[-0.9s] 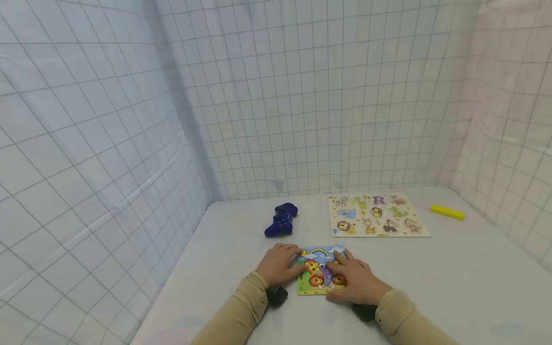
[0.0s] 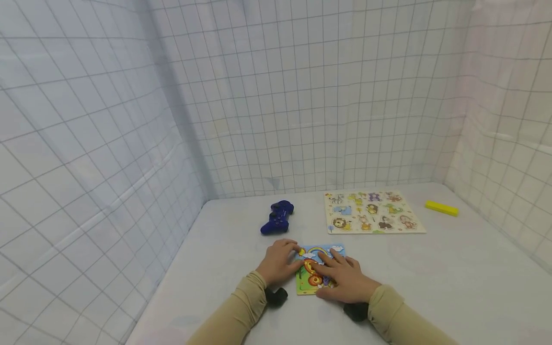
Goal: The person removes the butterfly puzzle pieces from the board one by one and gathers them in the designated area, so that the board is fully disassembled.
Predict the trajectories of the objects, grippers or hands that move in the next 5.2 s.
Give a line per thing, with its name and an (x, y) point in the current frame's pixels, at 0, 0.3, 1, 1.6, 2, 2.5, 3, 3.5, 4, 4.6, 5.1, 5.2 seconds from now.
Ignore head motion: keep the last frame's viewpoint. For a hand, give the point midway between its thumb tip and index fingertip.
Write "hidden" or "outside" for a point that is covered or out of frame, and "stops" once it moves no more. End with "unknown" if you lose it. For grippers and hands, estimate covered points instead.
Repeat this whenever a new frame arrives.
sun corner puzzle piece: (306, 255) (306, 254) (306, 254) (258, 256) stops
left hand: (293, 257) (293, 255) (293, 252) (247, 254) (246, 255) (253, 243) (308, 253) (310, 253) (310, 252) (312, 250) (305, 247) (293, 246)

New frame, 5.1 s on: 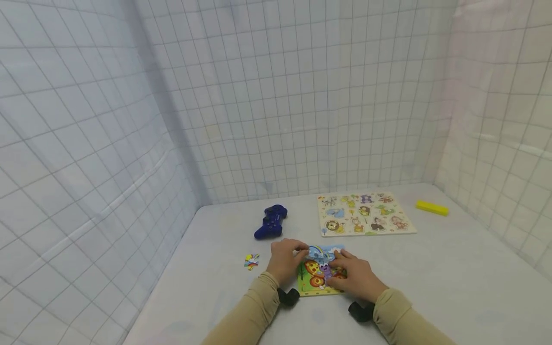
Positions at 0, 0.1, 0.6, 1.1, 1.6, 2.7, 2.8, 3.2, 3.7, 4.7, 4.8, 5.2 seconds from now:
rainbow puzzle piece: (316, 252) (304, 251) (271, 258) stops
cloud corner puzzle piece: (336, 252) (336, 252) (336, 252) (336, 252) (336, 252) (336, 252) (336, 252) (340, 252) (341, 253) (291, 256) stops
left hand: (299, 250) (287, 249) (255, 257) (255, 259) (268, 249) (324, 259) (325, 259) (326, 259) (327, 256) (277, 254) stops
right hand: (319, 274) (318, 274) (319, 274) (320, 274) (321, 274) (335, 263) (335, 263) (337, 258) (337, 258) (340, 258) stops

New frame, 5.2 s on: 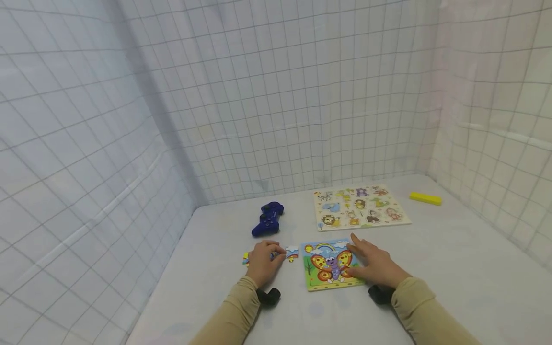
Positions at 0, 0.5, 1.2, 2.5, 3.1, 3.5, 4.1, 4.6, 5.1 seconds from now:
yellow wing and tree puzzle piece: (317, 264) (317, 264) (317, 264) (317, 262) (317, 261) (316, 262) (249, 273) stops
left hand: (276, 254) (278, 256) (308, 270) (305, 262) (305, 260) (306, 262) (238, 275) (238, 277) (258, 257)
right hand: (339, 252) (338, 252) (317, 272) (315, 279) stops

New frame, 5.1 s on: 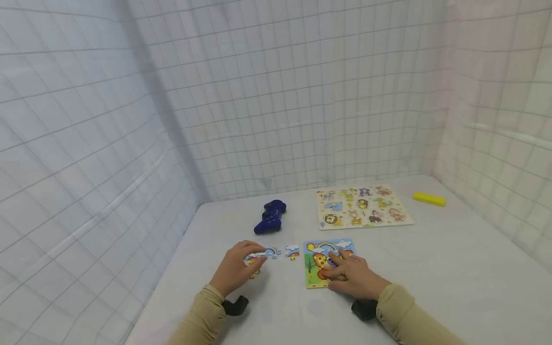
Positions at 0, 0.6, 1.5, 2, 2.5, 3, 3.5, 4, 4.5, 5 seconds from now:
purple butterfly face puzzle piece: hidden hidden (333, 263) (312, 264) (268, 272) stops
left hand: (259, 254) (314, 257) (317, 252) (296, 254) (255, 265) (256, 267) (255, 266) (256, 266) (255, 266) (285, 255)
right hand: (315, 278) (317, 270) (331, 260) stops

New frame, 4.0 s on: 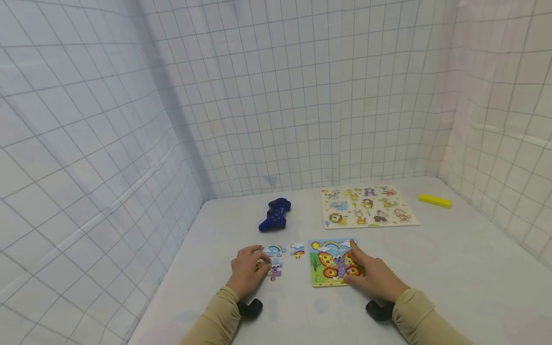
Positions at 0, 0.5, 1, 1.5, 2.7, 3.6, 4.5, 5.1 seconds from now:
yellow spotted wing puzzle piece: (349, 261) (349, 261) (349, 261) (349, 261) (353, 258) (299, 267) hidden hidden
left hand: (261, 263) (260, 264) (291, 253) (336, 259) (335, 253) (282, 267) (306, 270) (314, 271)
right hand: (337, 258) (337, 259) (337, 258) (341, 255) (348, 250) (348, 251) (329, 274) (329, 273)

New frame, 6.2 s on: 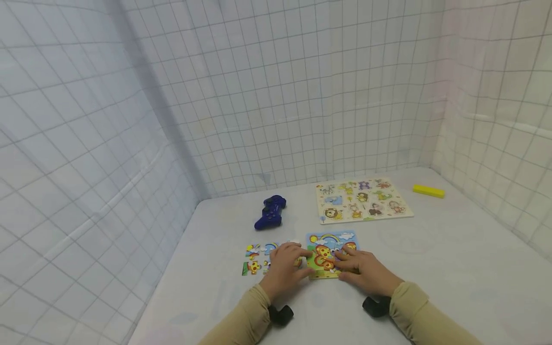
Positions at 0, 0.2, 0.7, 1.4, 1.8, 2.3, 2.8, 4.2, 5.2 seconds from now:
green corner puzzle piece with orange arc: (316, 265) (293, 273) (247, 290) (248, 290) (248, 290) (248, 290) (248, 290) (248, 290) hidden
purple butterfly tail puzzle piece: (336, 269) (336, 269) (336, 269) (336, 269) (336, 269) (336, 269) (338, 267) (336, 266) (271, 287)
left hand: (304, 263) (280, 275) (238, 293) (257, 278) (320, 260) (322, 266) (324, 267) (321, 264) (259, 287)
right hand: (327, 268) (327, 268) (327, 269) (328, 269) (329, 271) (333, 269) (337, 268) stops

